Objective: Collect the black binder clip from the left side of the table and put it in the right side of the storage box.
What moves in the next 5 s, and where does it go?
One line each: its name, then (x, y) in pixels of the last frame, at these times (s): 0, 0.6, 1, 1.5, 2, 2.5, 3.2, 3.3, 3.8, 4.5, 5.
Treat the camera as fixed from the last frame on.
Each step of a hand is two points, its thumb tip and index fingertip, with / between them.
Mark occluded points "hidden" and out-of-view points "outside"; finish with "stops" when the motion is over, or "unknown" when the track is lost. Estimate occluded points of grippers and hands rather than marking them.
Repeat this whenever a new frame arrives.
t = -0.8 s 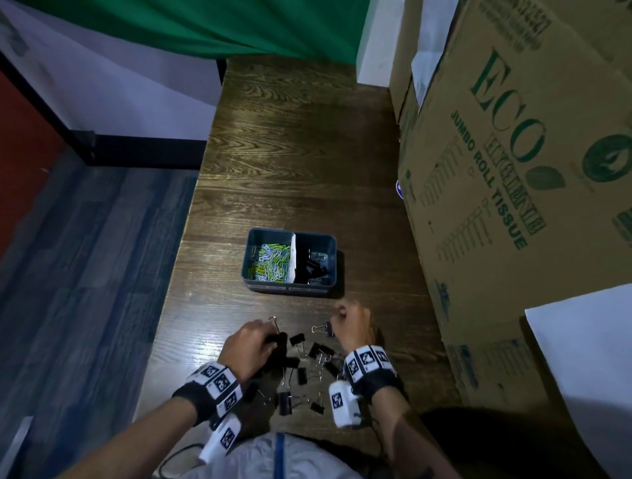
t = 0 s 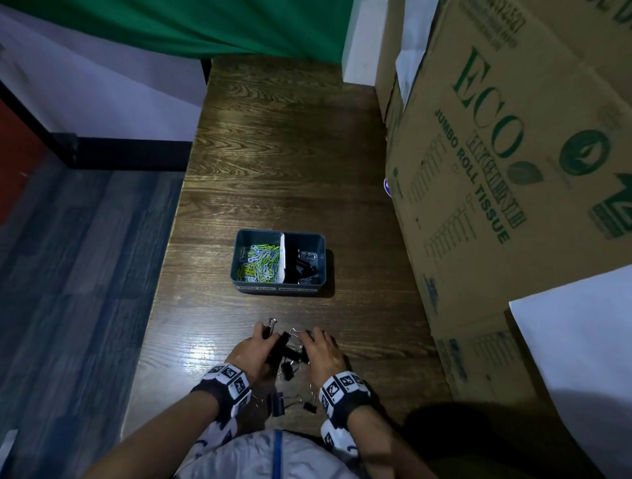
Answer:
black binder clip: (268, 331) (297, 319) (300, 265) hidden hidden hidden hidden hidden hidden hidden hidden
black binder clip: (304, 337) (321, 344) (323, 289) hidden hidden hidden hidden hidden hidden hidden hidden
black binder clip: hidden hidden hidden (312, 332) (312, 332) (309, 333) (321, 301) (314, 278) hidden hidden hidden
black binder clip: hidden hidden hidden (261, 362) (269, 359) (285, 336) (281, 342) (280, 340) (272, 336) (279, 333) (309, 267)
black binder clip: hidden hidden hidden hidden hidden hidden (304, 348) (304, 348) (301, 348) (319, 349) (324, 341)
left hand: (263, 365)/(279, 333) (292, 319)/(295, 315) (299, 272)/(301, 257) (255, 392)/(257, 346) (267, 378)/(265, 361) (282, 378)/(296, 336) (283, 363)/(278, 334) (285, 372)/(278, 333) (263, 367)/(279, 340) (281, 359)/(282, 342) (306, 279)/(313, 265)
right hand: (317, 363)/(301, 336) (314, 353)/(315, 337) (315, 295)/(321, 281) (318, 352)/(314, 303) (320, 384)/(318, 343) (313, 366)/(299, 333) (317, 312)/(316, 306) (314, 288)/(315, 280) (299, 374)/(297, 330) (310, 364)/(316, 349) (319, 350)/(316, 342)

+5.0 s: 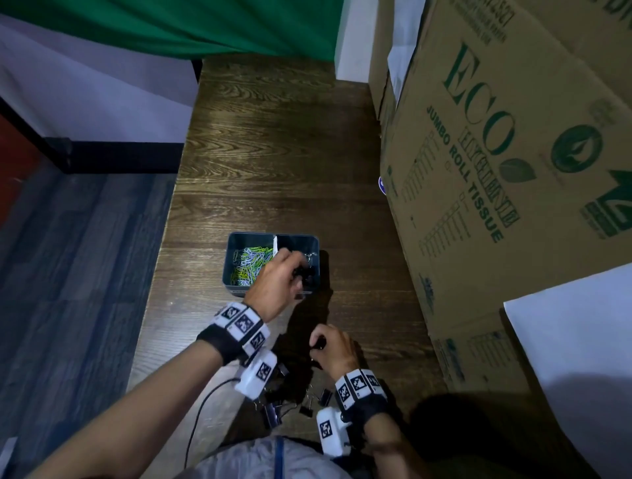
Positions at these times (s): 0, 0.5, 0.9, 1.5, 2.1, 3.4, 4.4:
black binder clip: (319, 344) (305, 265) hidden hidden hidden hidden hidden
black binder clip: (325, 397) (325, 397) (325, 397) (313, 372) (320, 299) hidden hidden
black binder clip: hidden hidden hidden hidden hidden (250, 370) (289, 280)
left hand: (298, 282)/(305, 268) (278, 387)/(278, 340) (261, 406)/(291, 355) (281, 379)/(286, 350) (264, 375)/(276, 336) (252, 422)/(270, 371) (291, 290)/(293, 283)
right hand: (314, 353)/(311, 346) (303, 270)/(300, 257) (318, 386)/(324, 350) (314, 377)/(305, 360) (312, 307)/(318, 297) (301, 388)/(289, 361) (319, 321)/(315, 318)

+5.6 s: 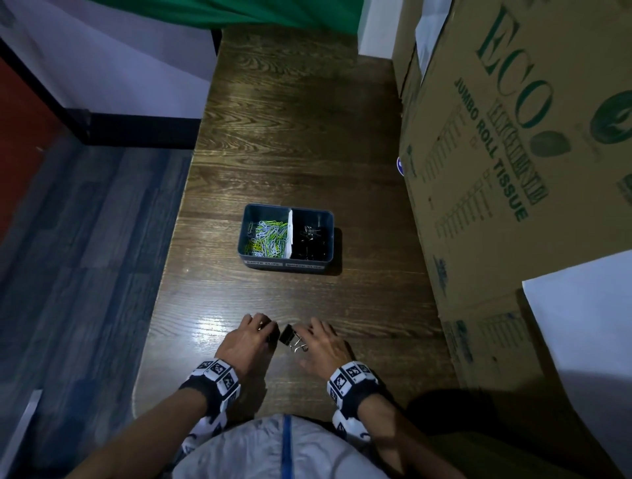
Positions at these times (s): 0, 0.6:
large black binder clip: (265, 326) (304, 273)
black binder clip: (288, 336) (323, 342)
left hand: (269, 345)/(273, 330) (310, 285)/(306, 264)
right hand: (301, 361)/(296, 329) (315, 348)/(318, 343)

